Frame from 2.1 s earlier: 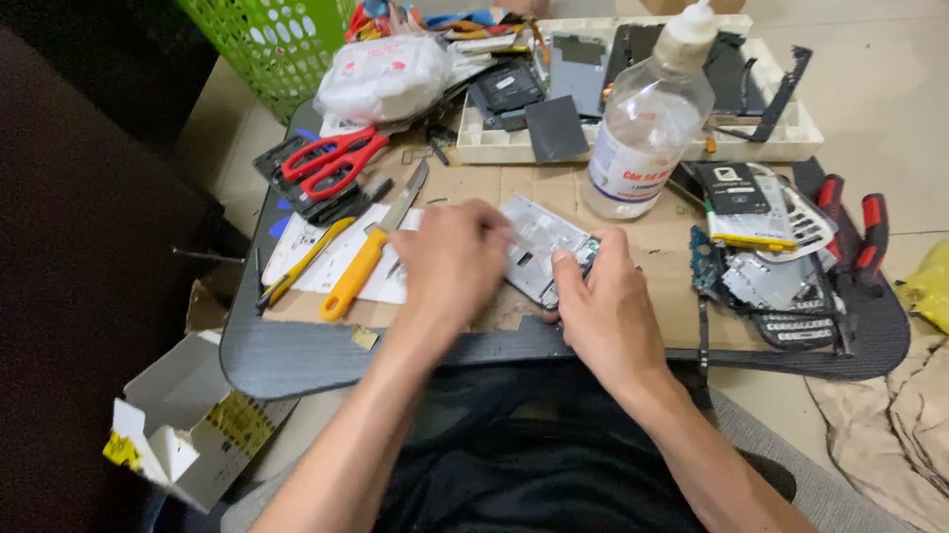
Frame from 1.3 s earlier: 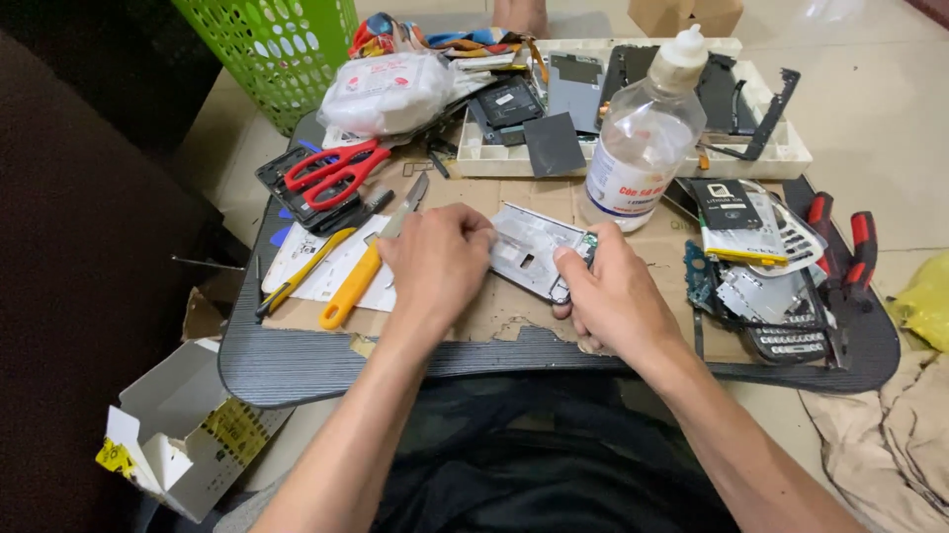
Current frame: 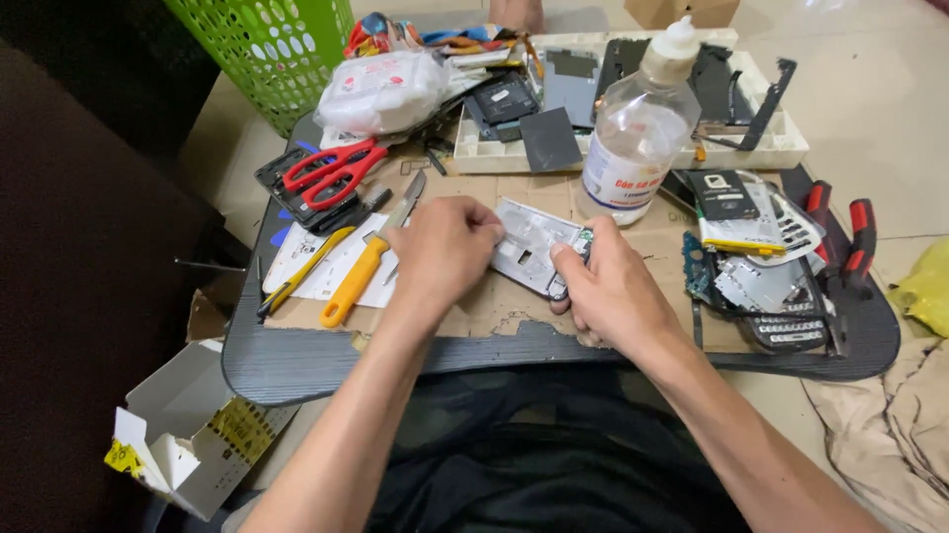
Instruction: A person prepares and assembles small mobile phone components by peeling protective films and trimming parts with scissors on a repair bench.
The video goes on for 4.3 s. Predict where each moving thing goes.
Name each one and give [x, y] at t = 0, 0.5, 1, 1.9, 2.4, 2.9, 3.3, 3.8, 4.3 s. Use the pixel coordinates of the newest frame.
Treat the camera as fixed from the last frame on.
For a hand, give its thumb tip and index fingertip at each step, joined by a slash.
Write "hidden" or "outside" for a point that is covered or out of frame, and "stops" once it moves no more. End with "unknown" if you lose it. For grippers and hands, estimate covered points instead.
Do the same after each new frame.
left hand: [489, 232]/[496, 229] [486, 231]/[490, 231] [505, 242]/[514, 236] [512, 229]/[519, 223] [522, 235]/[524, 232] [508, 230]/[515, 226] [511, 225]/[516, 220] [503, 227]/[506, 226] [481, 239]/[488, 234]

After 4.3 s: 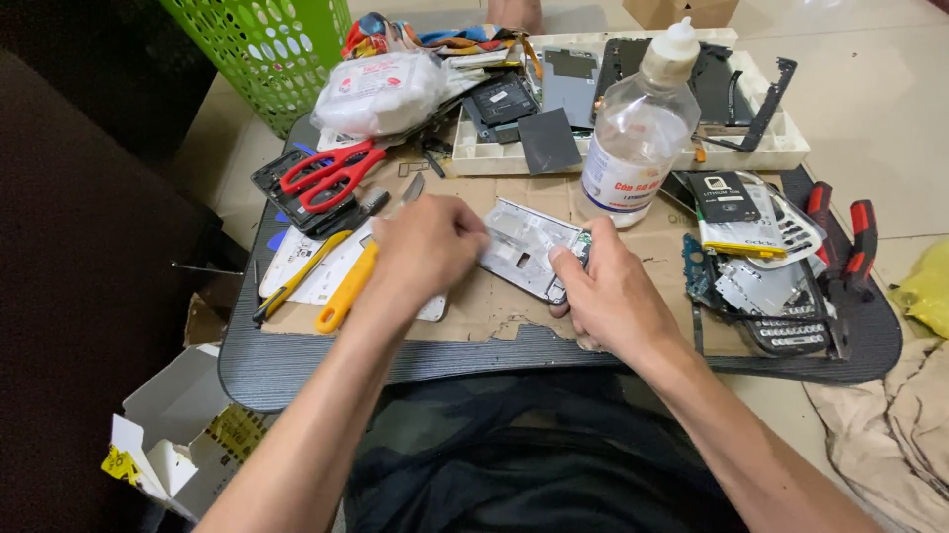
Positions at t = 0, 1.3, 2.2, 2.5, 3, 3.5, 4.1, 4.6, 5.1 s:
left hand: [476, 243]/[483, 238] [489, 254]/[495, 247] [483, 242]/[488, 237] [513, 255]/[521, 250] [506, 244]/[512, 241] [492, 233]/[495, 232] [510, 245]/[518, 242] [499, 239]/[505, 237] [495, 232]/[497, 230]

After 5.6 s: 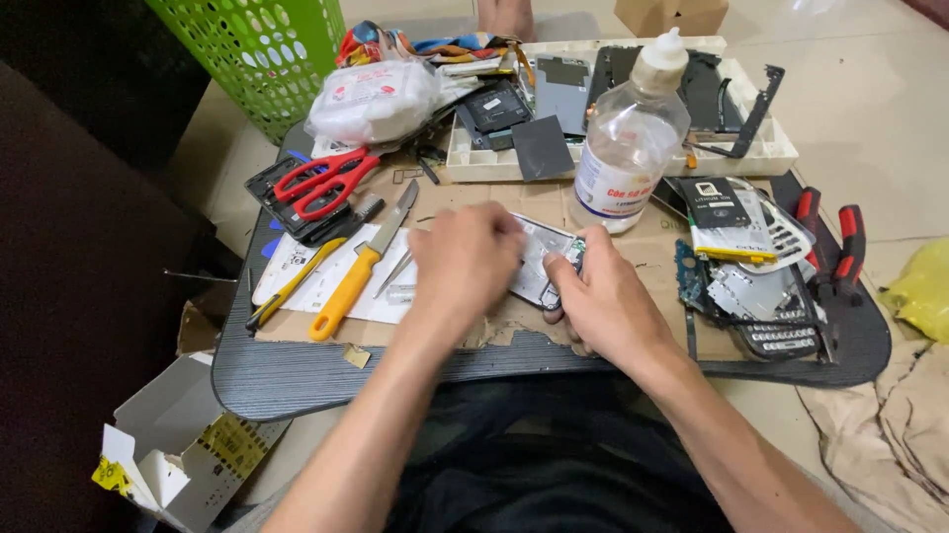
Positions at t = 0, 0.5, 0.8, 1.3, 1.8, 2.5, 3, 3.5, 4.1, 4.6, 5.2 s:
left hand: [513, 241]/[516, 240] [495, 240]/[500, 228] [501, 250]/[501, 237] [494, 233]/[497, 234] [489, 235]/[491, 238] [521, 248]/[519, 236] [513, 235]/[504, 220] [513, 229]/[511, 225] [501, 229]/[504, 227] [508, 236]/[512, 225] [498, 218]/[500, 208]

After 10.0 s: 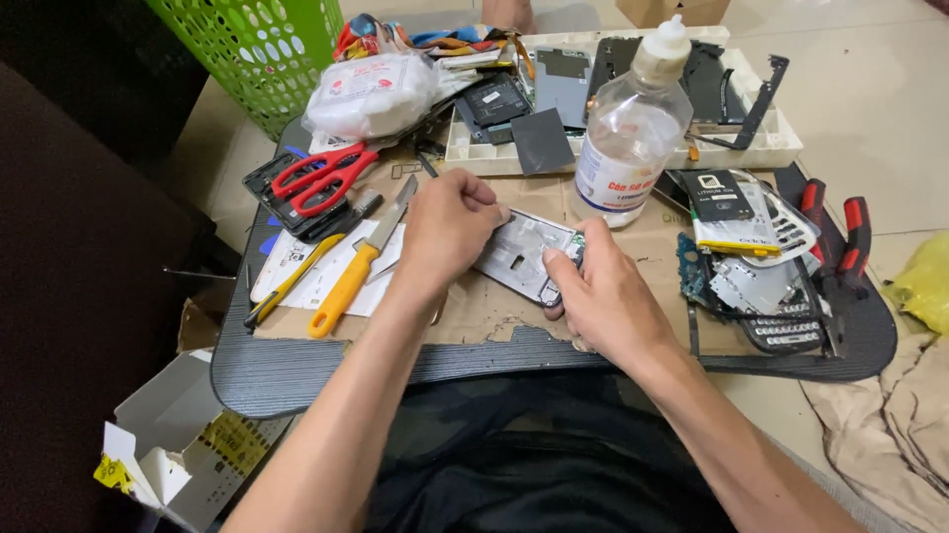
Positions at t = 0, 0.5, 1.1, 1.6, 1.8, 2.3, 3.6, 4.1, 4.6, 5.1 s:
left hand: [492, 218]/[491, 208] [489, 216]/[489, 205] [499, 215]/[505, 207] [500, 218]/[499, 207] [488, 216]/[486, 204] [496, 218]/[489, 206] [483, 224]/[485, 216] [486, 218]/[494, 211] [466, 194]/[471, 185] [486, 208]/[488, 189]

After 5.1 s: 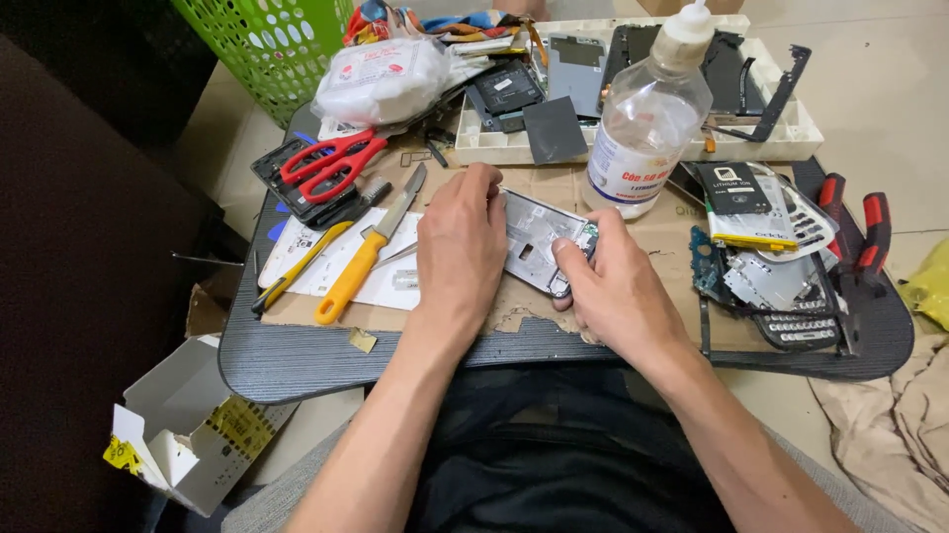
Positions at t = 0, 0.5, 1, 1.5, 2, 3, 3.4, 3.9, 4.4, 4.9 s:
left hand: [497, 198]/[499, 179] [513, 213]/[517, 195] [507, 209]/[507, 199] [494, 205]/[501, 199] [471, 196]/[481, 195] [488, 204]/[493, 204] [518, 212]/[523, 214] stops

